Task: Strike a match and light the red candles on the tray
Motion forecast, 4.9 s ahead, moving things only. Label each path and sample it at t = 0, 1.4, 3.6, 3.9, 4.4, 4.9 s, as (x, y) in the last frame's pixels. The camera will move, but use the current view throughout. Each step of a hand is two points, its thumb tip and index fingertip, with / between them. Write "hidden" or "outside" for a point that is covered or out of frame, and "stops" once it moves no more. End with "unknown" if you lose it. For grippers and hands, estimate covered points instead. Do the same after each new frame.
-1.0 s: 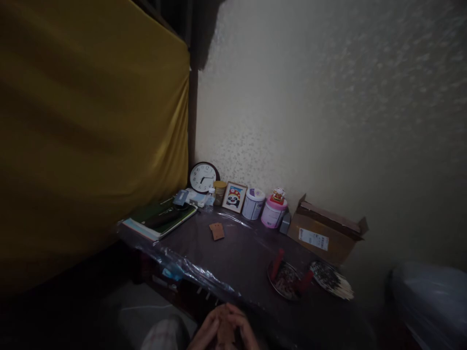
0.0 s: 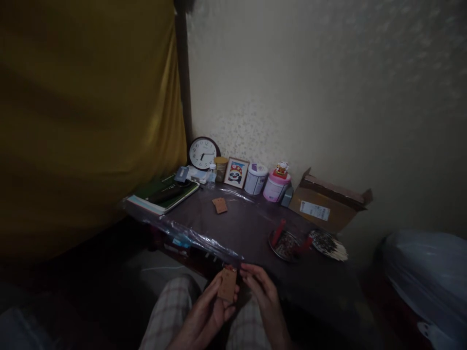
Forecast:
brown matchbox: (228, 285) (229, 304) (229, 319) (227, 318) (224, 305) (224, 293)
wooden matchstick: hidden hidden hidden hidden (239, 287) (241, 275)
left hand: (223, 278)/(231, 272) (224, 293)/(236, 287) unknown
right hand: (249, 277)/(244, 268) (248, 289)/(238, 290) (241, 307)/(240, 309) (242, 304)/(240, 309) (247, 287)/(243, 288) (250, 272)/(248, 274)

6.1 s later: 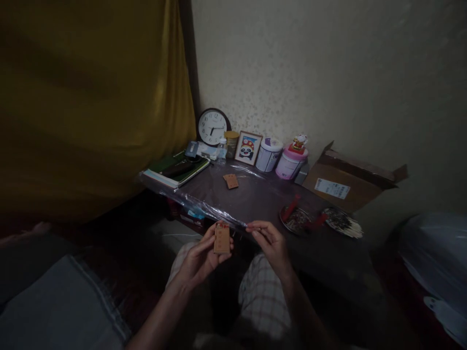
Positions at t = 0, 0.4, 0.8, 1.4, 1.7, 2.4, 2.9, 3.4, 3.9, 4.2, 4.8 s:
brown matchbox: (222, 239) (224, 239) (234, 244) (260, 229) (249, 236) (226, 231) (220, 228) (226, 234) (242, 243) stops
wooden matchstick: (244, 227) hidden hidden hidden hidden (271, 230) (263, 229) (262, 233) (254, 242) (255, 246) (253, 246)
left hand: (217, 237)/(222, 221) (219, 235)/(225, 222) (229, 239)/(237, 230) (224, 230)/(227, 223) (232, 241)/(233, 227) (221, 237)/(224, 227) (216, 235)/(220, 223) (221, 238)/(225, 228) (238, 249)/(241, 238) (242, 254)/(242, 240) (241, 252)/(242, 240)
right hand: (254, 232)/(253, 228) (231, 254)/(237, 228) (239, 257)/(241, 231) (263, 238)/(267, 223) (254, 244)/(257, 227) (280, 236)/(277, 231) (270, 232)/(269, 227) (271, 234)/(268, 232) (261, 250)/(256, 246) stops

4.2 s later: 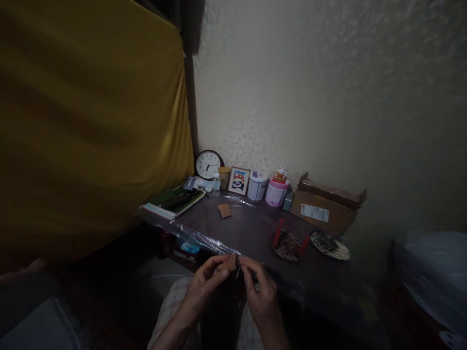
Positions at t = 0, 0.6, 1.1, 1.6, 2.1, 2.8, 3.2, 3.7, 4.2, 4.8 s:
brown matchbox: (229, 263) (228, 262) (230, 262) (228, 261) (230, 258) (230, 256) (229, 255) (225, 257) (219, 257) (218, 260)
wooden matchstick: (240, 262) (238, 263) (239, 262) (238, 261) (245, 254) (243, 254) (236, 257) (253, 246) (260, 245) (268, 243)
left hand: (228, 270)/(229, 258) (227, 268)/(229, 258) (228, 268)/(229, 257) (226, 265)/(228, 258) (227, 261)/(229, 255) (225, 259)/(227, 254) (225, 258)/(226, 253) (221, 260)/(222, 255) (214, 262)/(216, 257) (215, 262)/(217, 259)
right hand: (247, 269)/(242, 264) (245, 270)/(239, 265) (246, 269)/(241, 263) (247, 267)/(241, 263) (254, 265)/(250, 260) (251, 258)/(249, 258) (245, 264)/(241, 260) (259, 249)/(257, 250) (267, 248)/(265, 250) (275, 246)/(273, 248)

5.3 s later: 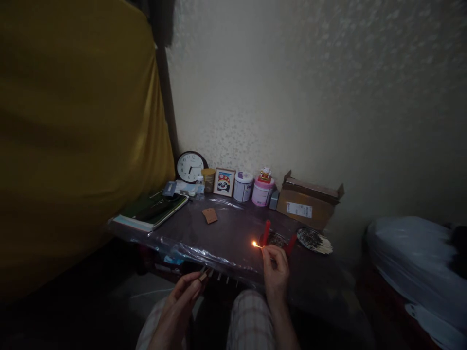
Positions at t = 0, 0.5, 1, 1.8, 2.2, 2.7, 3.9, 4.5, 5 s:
brown matchbox: (204, 277) (203, 278) (205, 278) (205, 280) (205, 281) (203, 287) (203, 295) (207, 289) (208, 286)
wooden matchstick: (259, 247) (264, 243) (270, 240) (273, 240) (275, 240) (276, 244) (276, 242) (272, 239) (272, 238)
right hand: (265, 251)/(264, 252) (269, 248)/(267, 247) (276, 243)/(276, 243) (279, 244)/(280, 244) (281, 247)/(283, 245) (283, 252)/(285, 251) (282, 249)/(280, 249) (278, 245)/(277, 246) (281, 240)/(277, 244)

